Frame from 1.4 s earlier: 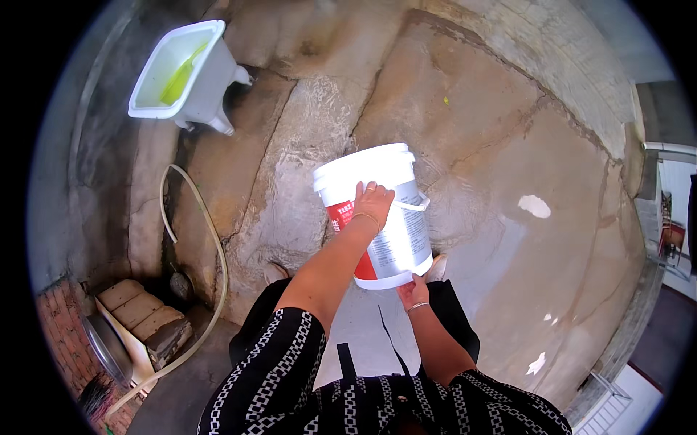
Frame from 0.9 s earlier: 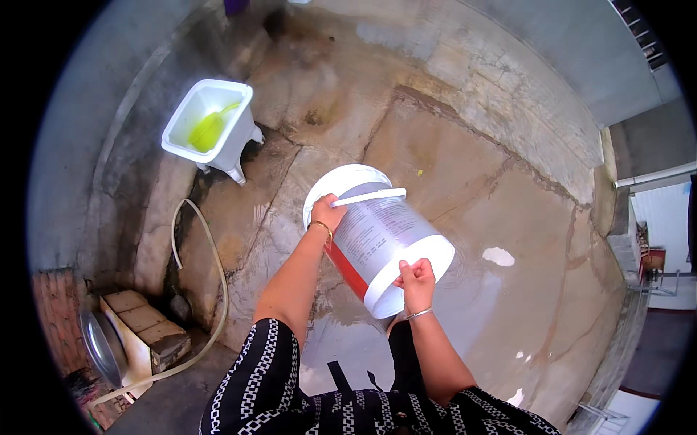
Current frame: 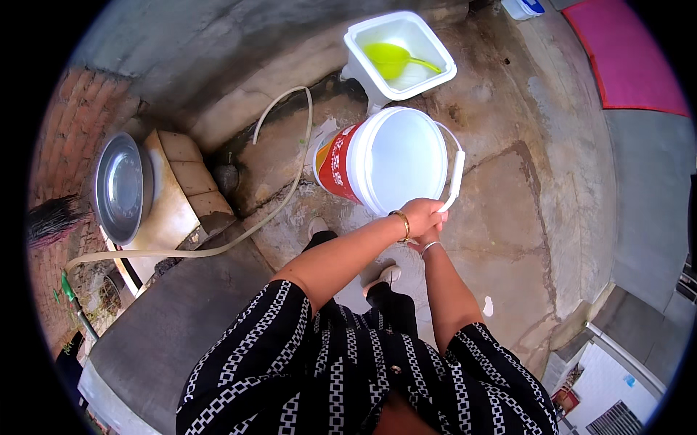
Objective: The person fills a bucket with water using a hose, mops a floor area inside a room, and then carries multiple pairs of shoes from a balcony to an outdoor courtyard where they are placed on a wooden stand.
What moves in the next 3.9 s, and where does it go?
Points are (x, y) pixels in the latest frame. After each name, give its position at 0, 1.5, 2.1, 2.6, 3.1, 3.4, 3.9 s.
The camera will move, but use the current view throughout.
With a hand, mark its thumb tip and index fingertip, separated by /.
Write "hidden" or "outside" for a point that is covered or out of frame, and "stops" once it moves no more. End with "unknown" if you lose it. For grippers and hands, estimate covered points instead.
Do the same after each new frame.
white plastic bucket with red label: (386, 161) (323, 92) stops
beige rubber hose: (267, 221) (267, 221) (256, 228) (250, 184) (308, 224) (303, 232) (275, 196)
left hand: (442, 218)/(441, 222) (282, 130)/(283, 127) (288, 157)/(284, 156) (310, 165)/(299, 155) (396, 208)/(389, 195) (373, 189)/(367, 180) (327, 139)/(320, 131)
right hand: (417, 216)/(416, 221) (276, 126)/(272, 117) (289, 149)/(299, 147) (273, 85)/(267, 84) (411, 140)/(403, 136) (379, 132)/(377, 133) (351, 81)/(354, 69)

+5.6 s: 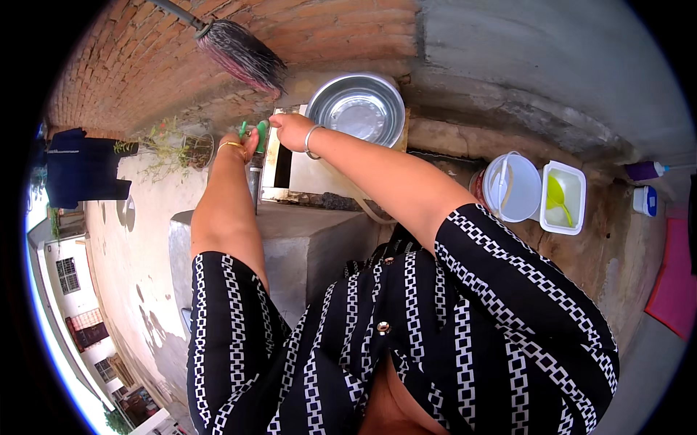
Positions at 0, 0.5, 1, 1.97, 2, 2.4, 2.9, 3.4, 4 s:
beige rubber hose: (376, 215) (424, 227) stops
green water tap valve: (251, 132) (241, 133) (259, 131) (277, 140) (277, 140) (277, 140) hidden hidden hidden
left hand: (238, 132)/(247, 130) (231, 118)/(229, 116) (212, 111)/(213, 107) (420, 158)/(424, 151) (455, 177)/(458, 171) (592, 277)/(591, 277) (639, 280)/(638, 277) (682, 179)/(681, 169) unknown
right hand: (279, 128)/(272, 119) (249, 139)/(243, 135) (229, 155)/(226, 150) (453, 215)/(443, 208) (472, 218)/(464, 211) (590, 291)/(590, 283) (632, 307)/(634, 303) (682, 229)/(682, 222) unknown

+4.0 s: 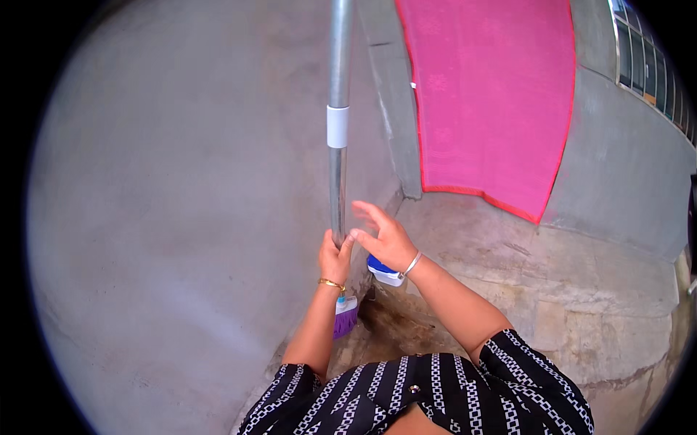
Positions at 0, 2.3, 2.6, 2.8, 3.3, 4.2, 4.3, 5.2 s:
purple string mop with metal pole: (338, 179) (556, 260) (545, 269) (548, 239) (519, 239) (523, 218) (520, 214) outside
left hand: (353, 234)/(343, 235) (337, 372)/(351, 353) (348, 352)/(353, 345) (335, 349)/(340, 341) (346, 319)/(353, 308) (391, 287)/(388, 288) (392, 298)/(385, 294) (380, 348)/(371, 348)

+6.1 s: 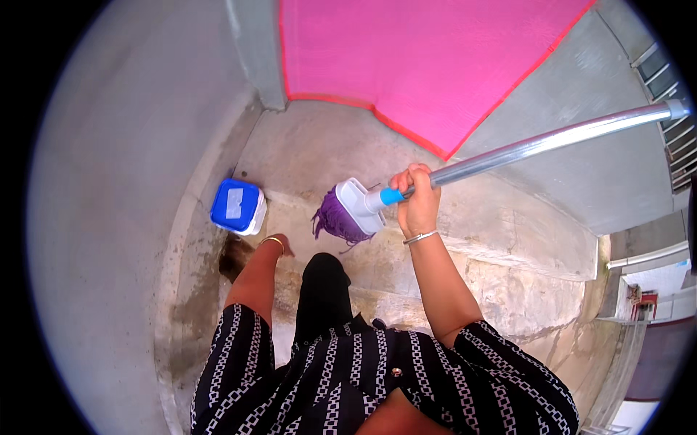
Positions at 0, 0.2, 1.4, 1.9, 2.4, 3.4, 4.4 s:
purple string mop with metal pole: (523, 149) (588, 131) (556, 1) (468, 15) outside (472, 9) (520, 45)
left hand: (298, 227)/(300, 227) (325, 175)/(324, 175) (442, 4)/(444, 10) (486, 47)/(485, 46) outside/(466, 2) (476, 26)/(476, 27) (520, 57)/(518, 57)
right hand: (413, 167)/(414, 181) (498, 138)/(495, 149) outside (519, 7)/(516, 12) outside (489, 7)/(484, 9) (517, 35)/(514, 36)

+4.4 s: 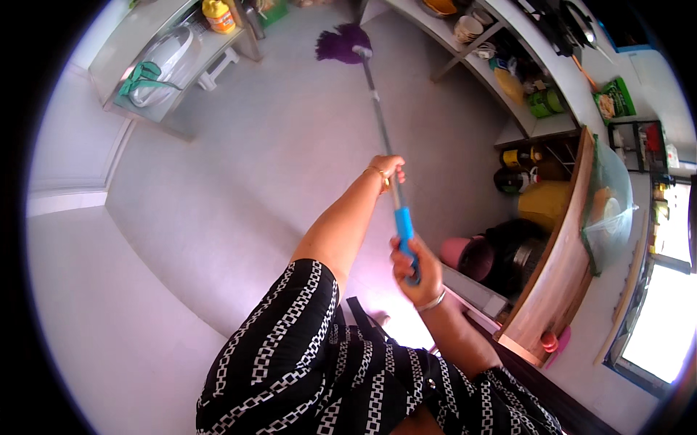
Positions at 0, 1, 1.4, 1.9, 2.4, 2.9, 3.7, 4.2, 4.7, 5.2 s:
purple string mop with metal pole: (383, 130) (444, 351) (488, 349) (467, 414) outside (492, 416) (459, 423) (453, 417) (493, 429) (504, 428)
left hand: (403, 161)/(400, 164) (442, 321)/(438, 321) (480, 322)/(478, 318) (460, 361)/(457, 363) (414, 404)/(415, 399) (484, 382)/(484, 380) (453, 387)/(452, 386) (447, 396)/(444, 395) (493, 414)/(488, 410) (505, 417)/(504, 409)
right hand: (413, 242)/(403, 239) (491, 406)/(486, 401) (481, 431)/(484, 417) outside outside outside outside outside/(468, 434) outside outside

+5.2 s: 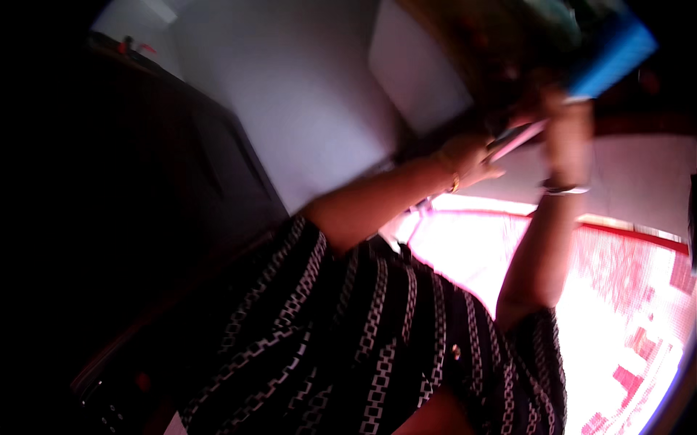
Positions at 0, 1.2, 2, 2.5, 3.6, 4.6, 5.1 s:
purple string mop with metal pole: (495, 150) (381, 133) (544, 254) (547, 288) (552, 273) (320, 407) outside
dark red door with brass handle: (153, 174) (131, 118) (356, 146) (401, 247) (345, 186) hidden hidden
left hand: (496, 179)/(489, 156) (191, 18)/(186, 30) (443, 69)/(434, 66) (482, 189)/(481, 179) (518, 222)/(521, 213) (325, 394)/(330, 399) (331, 432)/(335, 433)
right hand: (538, 96)/(533, 104) (287, 58)/(287, 48) (550, 235)/(553, 232) (571, 271)/(571, 269) (588, 263)/(586, 261) unknown

